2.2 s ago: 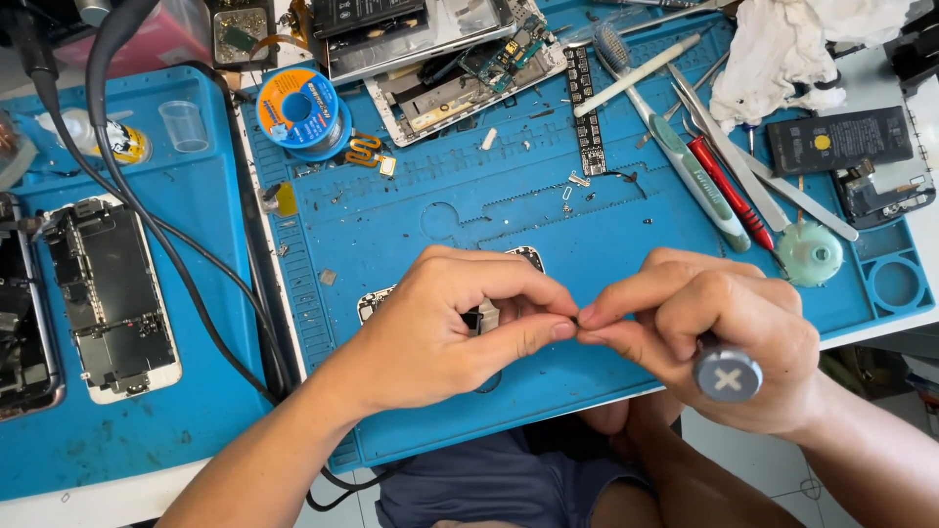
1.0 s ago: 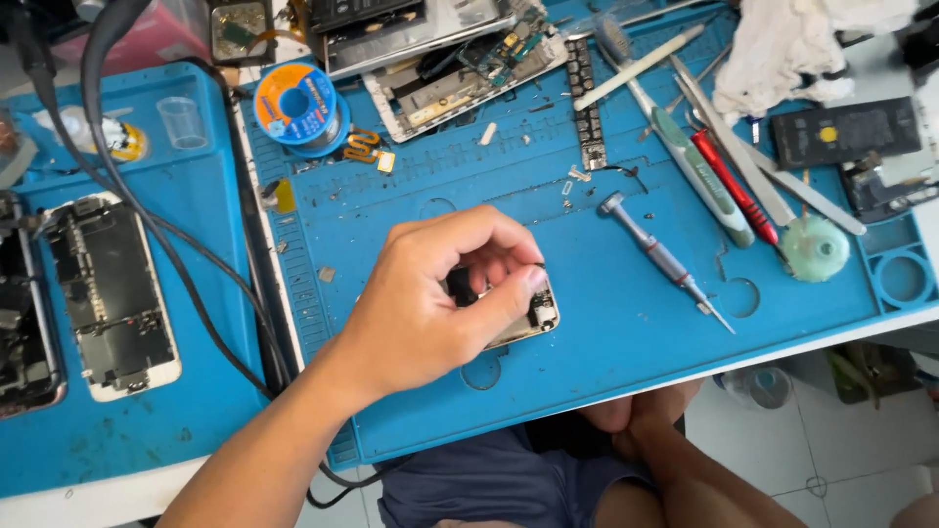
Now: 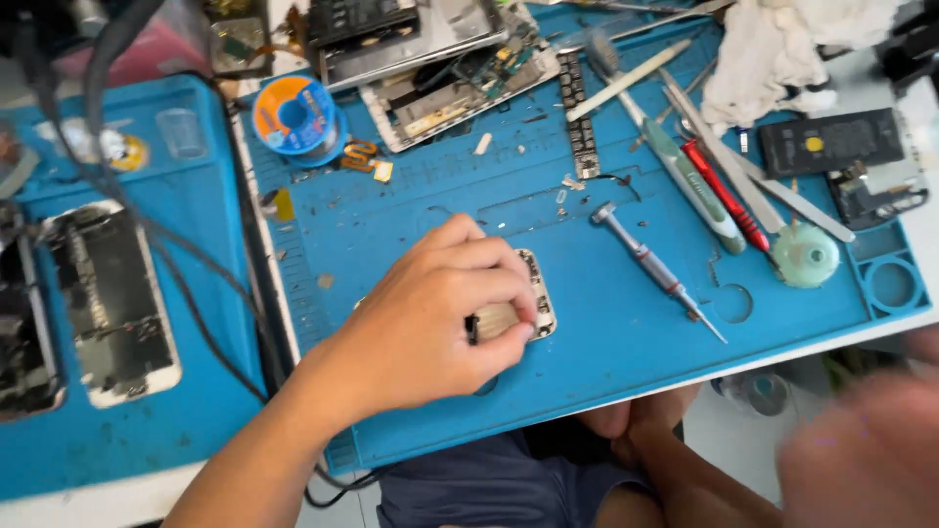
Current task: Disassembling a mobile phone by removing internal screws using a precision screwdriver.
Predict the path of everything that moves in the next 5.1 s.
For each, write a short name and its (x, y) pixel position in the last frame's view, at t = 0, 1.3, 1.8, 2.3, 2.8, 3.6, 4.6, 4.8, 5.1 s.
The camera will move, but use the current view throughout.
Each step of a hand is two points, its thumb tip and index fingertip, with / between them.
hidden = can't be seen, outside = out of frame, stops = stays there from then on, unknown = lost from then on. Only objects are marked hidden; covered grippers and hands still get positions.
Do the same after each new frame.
tiny black phone component: hidden (558, 342) hidden hidden hidden (548, 318) hidden hidden hidden
left hand: (529, 326)/(526, 333) (552, 345)/(551, 344) (525, 350)/(535, 353) (522, 301)/(524, 317) (423, 205)/(404, 91) (549, 315)/(551, 323) (537, 308)/(536, 307) (530, 306)/(533, 304) (525, 315)/(536, 310)
right hand: (856, 484)/(772, 418) (563, 349)/(572, 345) (584, 356)/(553, 341) (569, 320)/(568, 313) (564, 305)/(561, 296) (556, 315)/(562, 311) (604, 299)/(597, 292) (618, 288)/(616, 273) (637, 289)/(643, 247)

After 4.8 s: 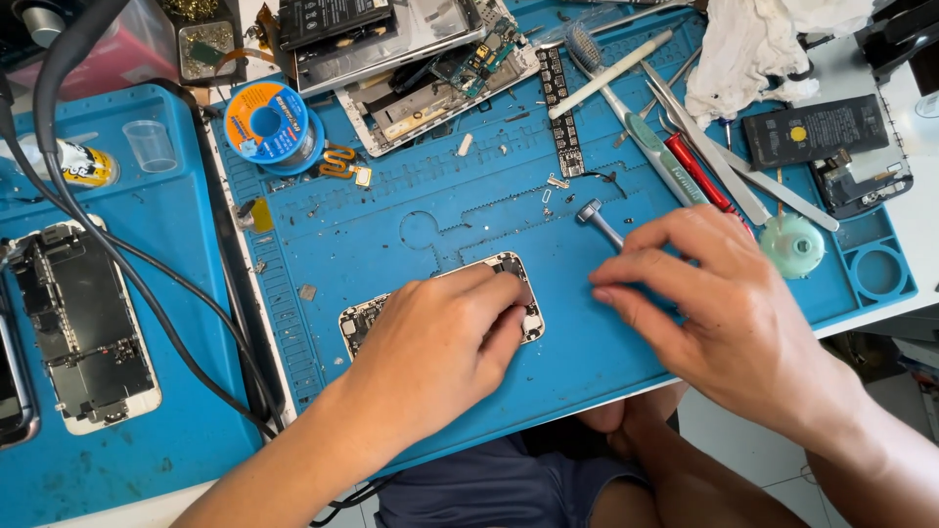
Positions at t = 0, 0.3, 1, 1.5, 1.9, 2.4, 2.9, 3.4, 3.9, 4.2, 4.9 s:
grey precision screwdriver: (616, 239) (616, 239) (647, 265) (693, 267) (637, 308) (626, 314) (612, 315) (573, 315) (563, 318) (567, 315) (586, 313)
left hand: (516, 312)/(519, 310) (511, 322)/(523, 316) (510, 337)/(525, 321) (506, 336)/(527, 324) (492, 337)/(532, 319) (489, 334)/(531, 317) (488, 337)/(530, 316) (492, 325)/(522, 300) (509, 333)/(489, 331) (517, 330)/(491, 326) (499, 341)/(501, 324)
right hand: (602, 292)/(599, 276) (622, 291)/(626, 249) (641, 277)/(630, 241) (674, 315)/(781, 208) (616, 329)/(731, 297) (610, 333)/(722, 316) (603, 330)/(696, 300) (578, 333)/(596, 308) (583, 335)/(586, 316) (584, 337)/(589, 309) (587, 338)/(640, 299)

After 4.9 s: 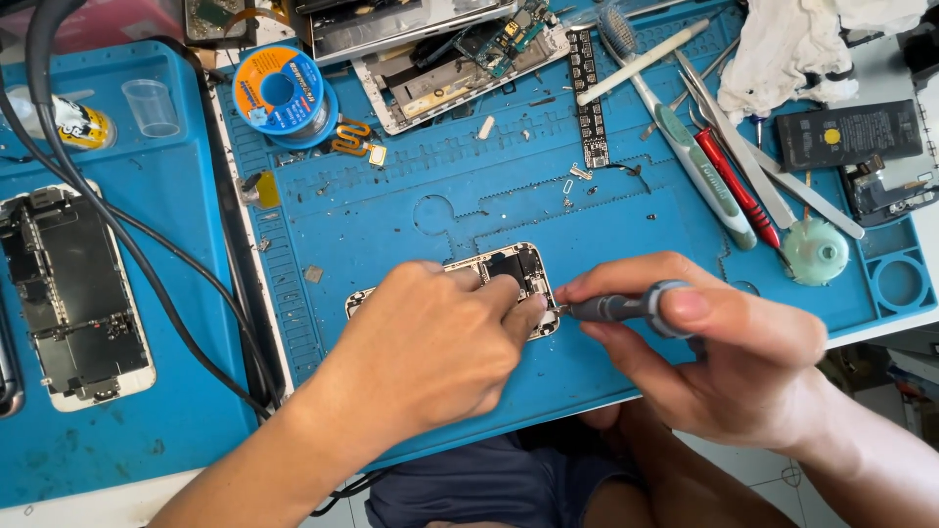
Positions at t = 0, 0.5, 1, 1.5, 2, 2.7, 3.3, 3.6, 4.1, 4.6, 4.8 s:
grey precision screwdriver: (619, 308) (714, 187) (645, 167) (679, 184) (638, 211) (637, 211) (633, 285) (604, 345) (602, 354) (626, 345) (613, 346)
left hand: (510, 333)/(513, 315) (491, 332)/(502, 323) (495, 332)/(506, 325) (494, 330)/(505, 323) (491, 327)/(514, 317) (496, 324)/(523, 311) (495, 329)/(512, 319) (495, 334)/(513, 318) (491, 335)/(510, 322) (503, 311)/(489, 331) (505, 308)/(492, 329)
right hand: (611, 334)/(681, 296) (667, 215)/(829, 148) (614, 202)/(726, 139) (635, 221)/(769, 122) (617, 245)/(700, 135) (612, 246)/(697, 139) (605, 306)/(719, 268) (604, 360)/(599, 318) (643, 363)/(650, 387) (626, 354)/(619, 353) (605, 351)/(677, 369)

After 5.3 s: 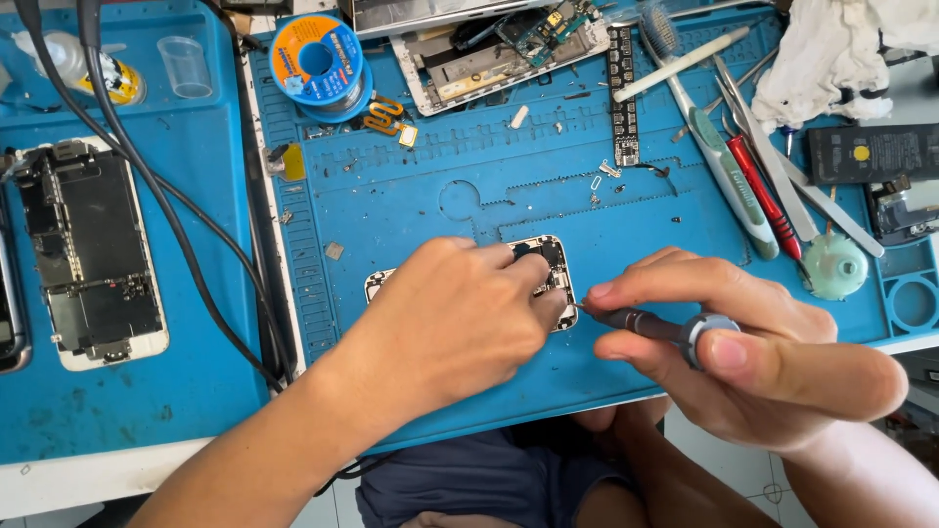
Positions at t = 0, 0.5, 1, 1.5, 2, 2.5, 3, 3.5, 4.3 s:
grey precision screwdriver: (648, 326) (634, 338) (667, 315) (671, 314) (708, 284) (670, 307) (663, 307) (670, 319) (669, 317)
left hand: (529, 309)/(529, 313) (530, 314)/(525, 311) (553, 298)/(519, 312) (550, 309)/(533, 313) (540, 311)/(537, 313) (538, 306)/(562, 303) (533, 308)/(563, 302) (520, 306)/(544, 309) (523, 308)/(555, 306)
right hand: (610, 347)/(720, 334) (622, 349)/(688, 358) (665, 342)/(698, 301) (673, 329)/(754, 313) (697, 310)/(825, 260) (666, 327)/(758, 303) (663, 331)/(749, 307) (683, 335)/(758, 331) (677, 332)/(745, 313)

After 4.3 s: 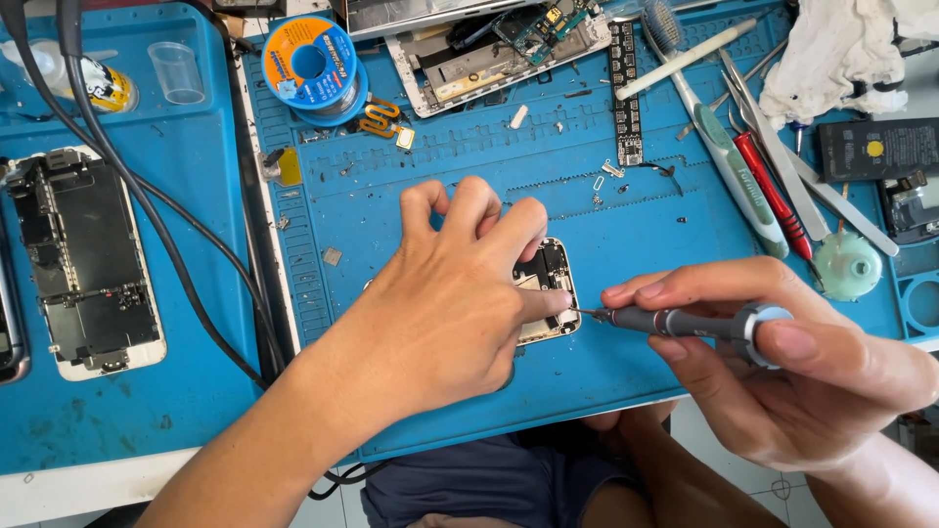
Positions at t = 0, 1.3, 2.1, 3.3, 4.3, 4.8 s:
grey precision screwdriver: (675, 323) (713, 214) (755, 193) (680, 216) (675, 215) (717, 201)
right hand: (683, 336)/(756, 321) (697, 223)/(830, 223) (744, 205)/(882, 170) (672, 228)/(677, 99) (677, 227)/(677, 104) (700, 220)/(701, 139)

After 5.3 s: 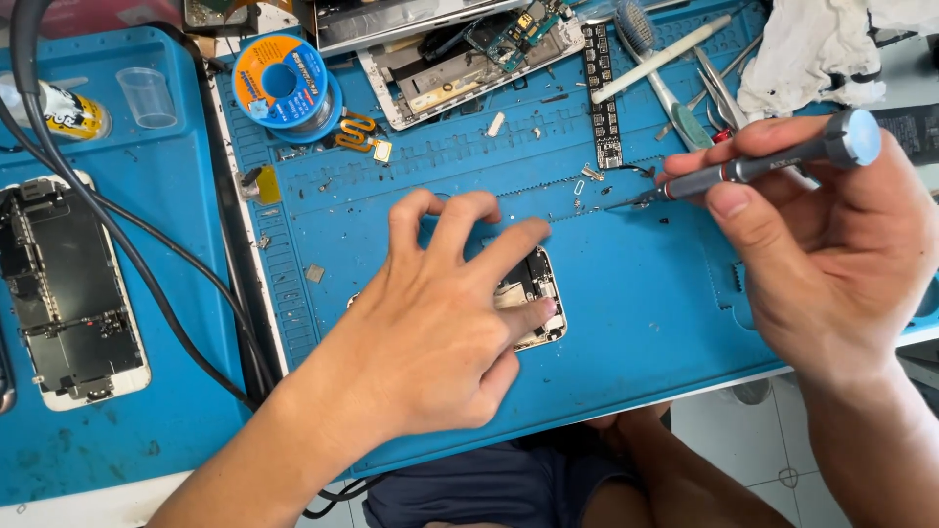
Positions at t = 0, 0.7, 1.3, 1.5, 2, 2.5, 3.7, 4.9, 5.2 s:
grey precision screwdriver: (734, 172) (689, 233) (672, 240) (669, 240) (670, 241) (672, 242) (674, 244) (663, 302) (616, 347)
left hand: (509, 346)/(539, 320) (519, 324)/(529, 317) (540, 327)/(511, 326) (539, 329)/(509, 332) (536, 329)/(509, 333) (532, 331)/(515, 330) (524, 306)/(503, 334) (532, 333)/(539, 330) (533, 329)/(517, 332)
right hand: (717, 189)/(752, 144) (696, 231)/(709, 195) (672, 233)/(690, 210) (667, 235)/(688, 209) (665, 239)/(689, 210) (663, 247)/(694, 216) (664, 252)/(691, 217) (628, 324)/(681, 285) (623, 374)/(608, 327)

